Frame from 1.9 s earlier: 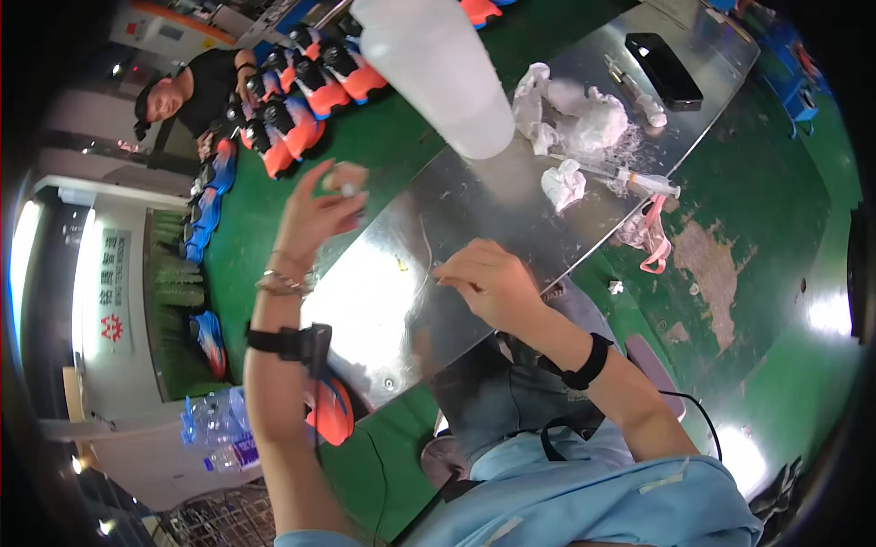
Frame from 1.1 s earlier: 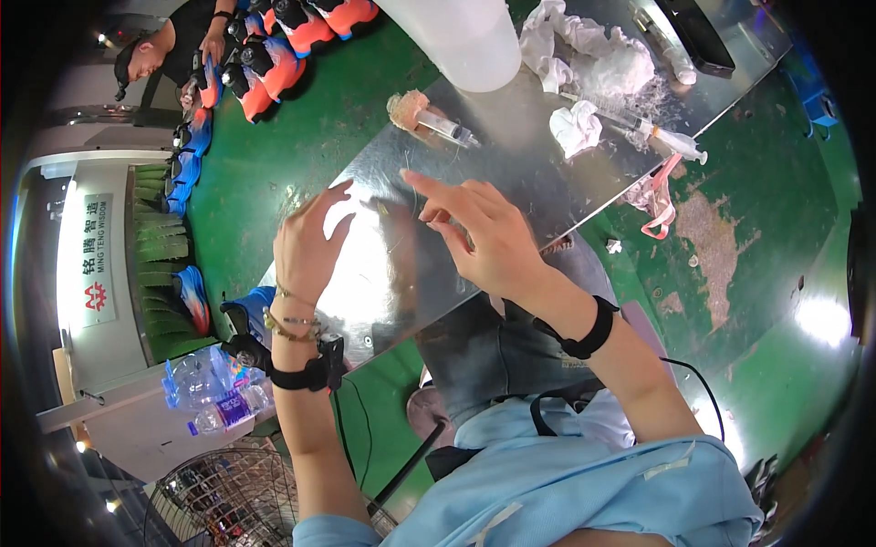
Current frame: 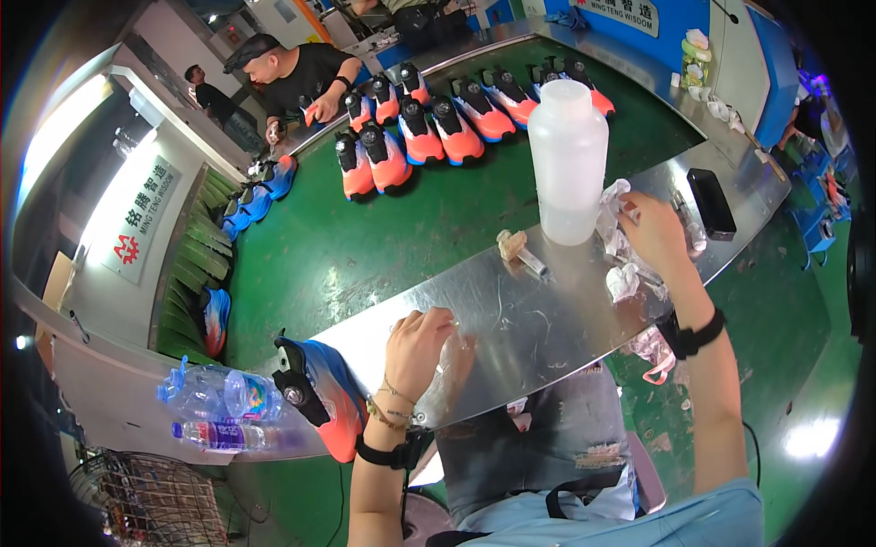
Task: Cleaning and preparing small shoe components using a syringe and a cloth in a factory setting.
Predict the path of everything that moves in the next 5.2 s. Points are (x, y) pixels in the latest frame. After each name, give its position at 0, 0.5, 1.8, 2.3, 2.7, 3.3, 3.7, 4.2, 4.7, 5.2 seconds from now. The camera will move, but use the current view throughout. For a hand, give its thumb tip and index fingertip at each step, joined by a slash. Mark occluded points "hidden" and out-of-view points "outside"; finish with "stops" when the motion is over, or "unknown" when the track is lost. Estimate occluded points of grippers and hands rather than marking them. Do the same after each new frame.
yellow needle tip: (453, 324) (456, 364) (504, 354) (511, 354) hidden hidden hidden hidden hidden hidden
white wiping cloth: (613, 219) (617, 227) (507, 323) (523, 321) (543, 310) (529, 349) (505, 358) (520, 361) (500, 367) (499, 369)
syringe with clear-plastic-wrapped plunger: (653, 283) (653, 283) (653, 283) (653, 283) (653, 283) (653, 283) (653, 283) (653, 283) (685, 252) (511, 284)
left hand: (453, 330)/(449, 323) (458, 371)/(446, 350) (505, 365)/(478, 343) (509, 368)/(487, 342) (509, 366)/(506, 333) (508, 372)/(503, 358) (476, 383)/(467, 373) (485, 388)/(482, 375) (482, 389)/(475, 369) (476, 386)/(465, 362)
right hand: (621, 216)/(626, 203) (610, 203)/(610, 190) (537, 351)/(515, 321) (531, 346)/(519, 324) (532, 364)/(517, 326) (706, 215)/(690, 183) (700, 221)/(687, 216) (684, 254)/(663, 251) (650, 258)/(648, 248) (487, 291)/(491, 269)

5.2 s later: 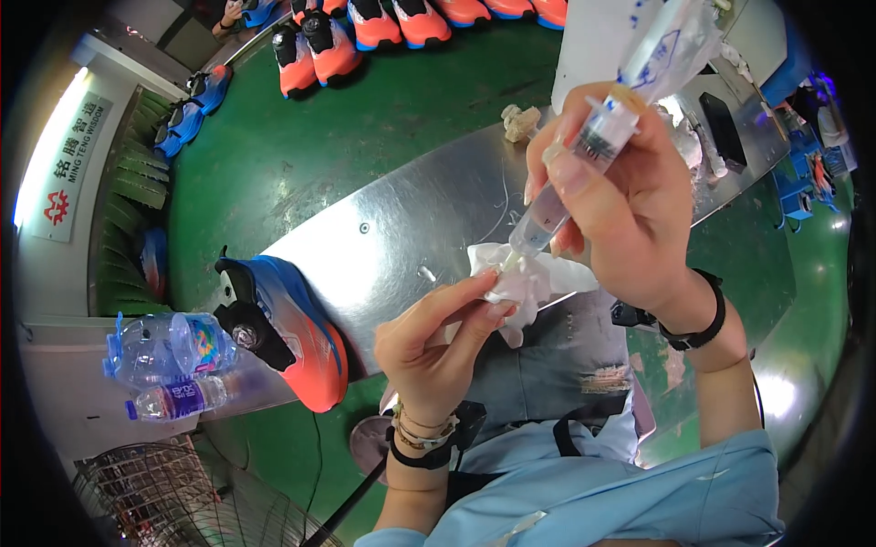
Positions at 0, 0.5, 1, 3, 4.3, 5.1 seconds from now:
yellow needle tip: hidden hidden hidden (524, 320) (505, 320) (518, 332)
white wiping cloth: (523, 280) (497, 279) (507, 286) (538, 304) (526, 302) (533, 297)
syringe with clear-plastic-wrapped plunger: (591, 150) (530, 161) (548, 197) (560, 249) (536, 256) (551, 238)
left hand: (494, 304)/(481, 272) (489, 309)/(473, 282) (489, 306)/(482, 286) (519, 323)/(498, 276) (494, 325)/(473, 255) (507, 327)/(505, 286)
right hand: (565, 155)/(563, 123) (495, 219)/(498, 171) (507, 233)/(519, 189) (596, 219)/(580, 195) (571, 214)/(537, 189) (541, 182)/(521, 161)

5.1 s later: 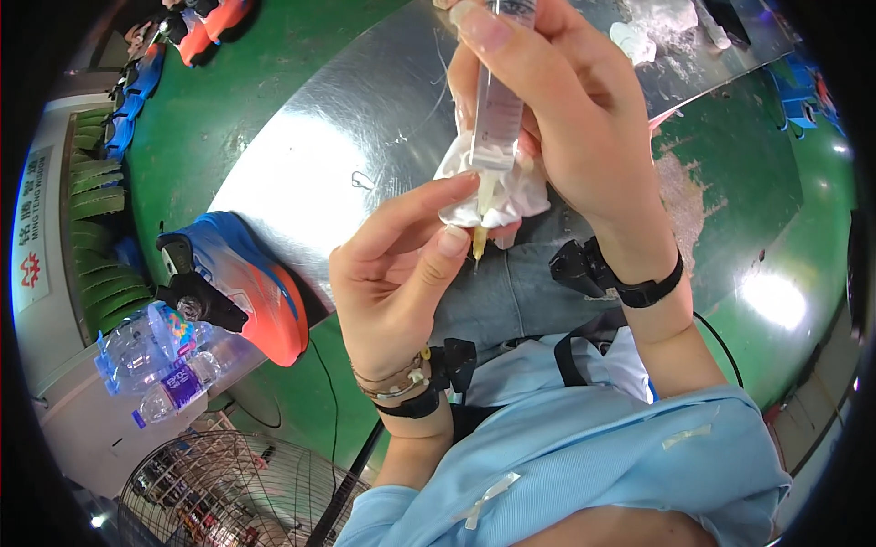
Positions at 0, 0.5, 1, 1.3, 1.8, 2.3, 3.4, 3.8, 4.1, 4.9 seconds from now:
yellow needle tip: (479, 242) (484, 227) (490, 223) (494, 223) (482, 212) (483, 207) (480, 181) (424, 173) (424, 174) (438, 188)
white wiping cloth: (495, 187) (488, 187) (497, 183) (490, 174) (487, 168) (506, 180) (508, 185) (481, 152) (479, 157) (493, 127)
syringe with clear-plastic-wrapped plunger: (501, 89) (527, 94) (529, 95) (533, 99) (534, 106) (556, 115) (532, 89) (672, 118) (562, 188) (611, 165)
left hand: (467, 234)/(458, 176) (446, 209)/(396, 157) (460, 201)/(329, 122) (435, 195)/(282, 158) (377, 202)/(304, 159) (478, 217)/(461, 204) (485, 192)/(477, 187) (433, 182)/(425, 178) (437, 184)/(434, 179) (448, 199)/(448, 191)
right hand: (468, 11)/(446, 2) (530, 25)/(492, 26) (536, 39)/(499, 38) (544, 43)/(515, 69) (543, 59)/(525, 78) (557, 80)/(551, 64) (535, 45)/(529, 3) (628, 100)/(619, 85) (508, 208)/(509, 207) (514, 187)/(510, 195)

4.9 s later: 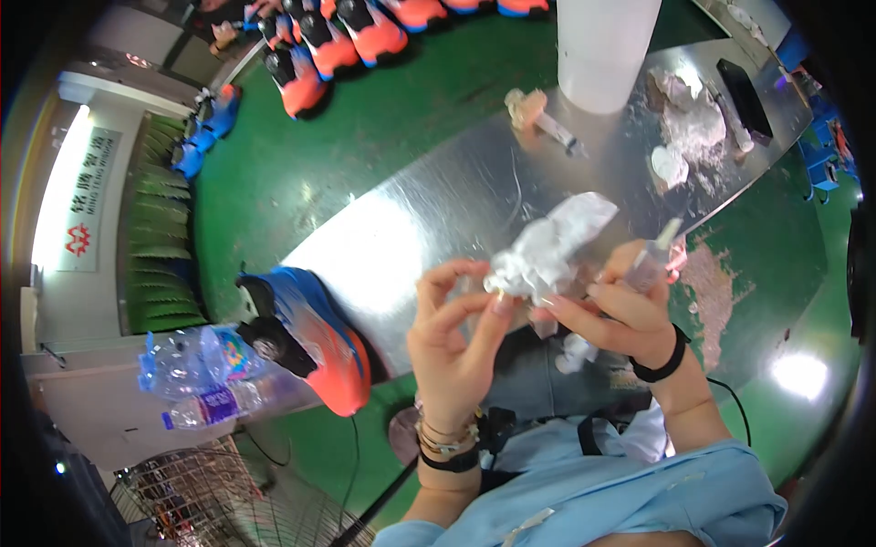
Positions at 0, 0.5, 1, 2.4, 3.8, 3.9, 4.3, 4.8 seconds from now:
yellow needle tip: (500, 294) (503, 296) hidden hidden (465, 275) (455, 277) (529, 295) (537, 304)
white wiping cloth: (546, 250) (563, 247) (635, 164) (635, 184) (685, 190) (647, 197) (553, 262) (548, 262)
syringe with clear-plastic-wrapped plunger: (630, 284) (672, 240) (670, 249) (705, 239) (729, 252) (706, 243) (618, 294) (603, 308)
left hand: (506, 303)/(507, 297) (502, 307)/(496, 296) (547, 283)/(540, 261) (594, 203)/(573, 180) (452, 287)/(451, 278) (445, 286)/(440, 279) (515, 297)/(512, 290) (532, 311)/(526, 298)
right hand: (556, 297)/(554, 308) (640, 185)/(648, 181) (608, 226)/(626, 217) (699, 195)/(662, 202) (729, 202)/(700, 169) (692, 194)/(675, 176) (550, 282)/(558, 267) (541, 297)/(549, 283)

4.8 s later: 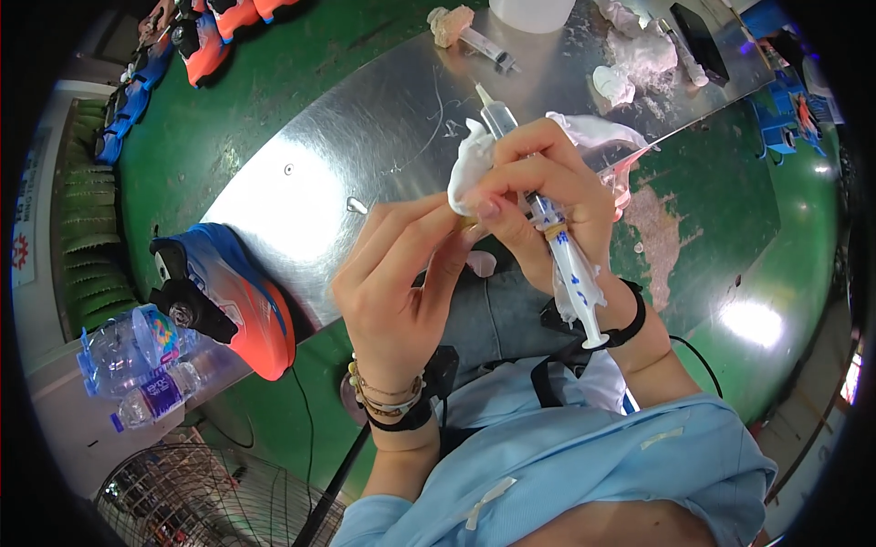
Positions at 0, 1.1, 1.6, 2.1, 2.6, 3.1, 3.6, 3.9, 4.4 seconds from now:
yellow needle tip: (465, 219) (460, 221) (465, 229) (480, 249) (479, 258) (488, 248) (499, 283) (494, 281) (477, 244)
white wiping cloth: (474, 164) (498, 202) (507, 193) (505, 201) (484, 209) (534, 203) (519, 243) (505, 242) (517, 235)
syringe with clear-plastic-wrapped plunger: (547, 216) (597, 166) (640, 171) (604, 168) (575, 172) (634, 195) (612, 206) (596, 210) (666, 163)
left hand: (460, 227)/(451, 212) (460, 231)/(463, 188) (458, 235)/(458, 199) (466, 252)/(469, 209) (456, 256)/(460, 222) (484, 255)/(487, 216) (488, 281)/(481, 226) (472, 284)/(475, 242) (476, 250)/(479, 217)
right hand: (468, 207)/(476, 190) (686, 205)/(541, 115) (722, 124)/(667, 158) (631, 68)/(619, 132) (514, 96)/(541, 142) (673, 127)/(637, 136) (610, 100)/(620, 161) (587, 112)/(594, 172) (703, 54)/(678, 84)

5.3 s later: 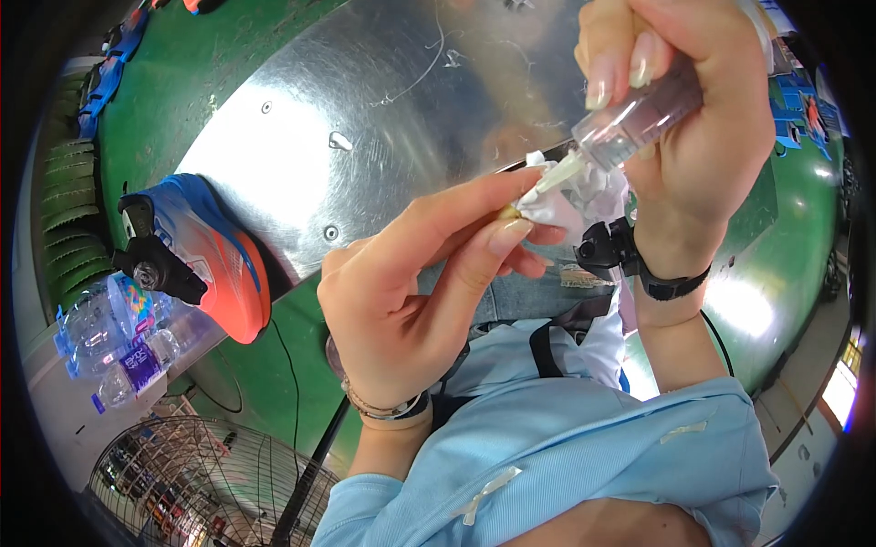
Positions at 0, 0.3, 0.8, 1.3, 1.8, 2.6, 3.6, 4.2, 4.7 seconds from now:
yellow needle tip: (509, 213) (536, 237) (519, 231) (526, 259) (529, 237) (537, 231) (560, 285) (551, 303) (518, 277)
white wiping cloth: (575, 194) (573, 212) (543, 205) (525, 190) (537, 183) (545, 149) (569, 208) (544, 260) (549, 272)
syringe with clear-plastic-wrapped plunger: (657, 107) (644, 133) (651, 139) (683, 204) (697, 199) (691, 200) (778, 288) (671, 214) (669, 232)
left hand: (495, 218)/(498, 165) (513, 240)/(527, 193) (503, 232)/(492, 167) (529, 269)/(463, 232) (492, 236)/(466, 227) (487, 219)/(479, 198) (534, 268)/(514, 258) (516, 276)/(519, 305) (504, 265)/(509, 267)
right hand: outside (673, 14)/(642, 79) (708, 76)/(630, 54) (620, 317)/(566, 219) (571, 289)/(606, 207) (551, 256)/(616, 210) (596, 291)/(643, 292) (596, 331)/(622, 299) (587, 293)/(624, 254)

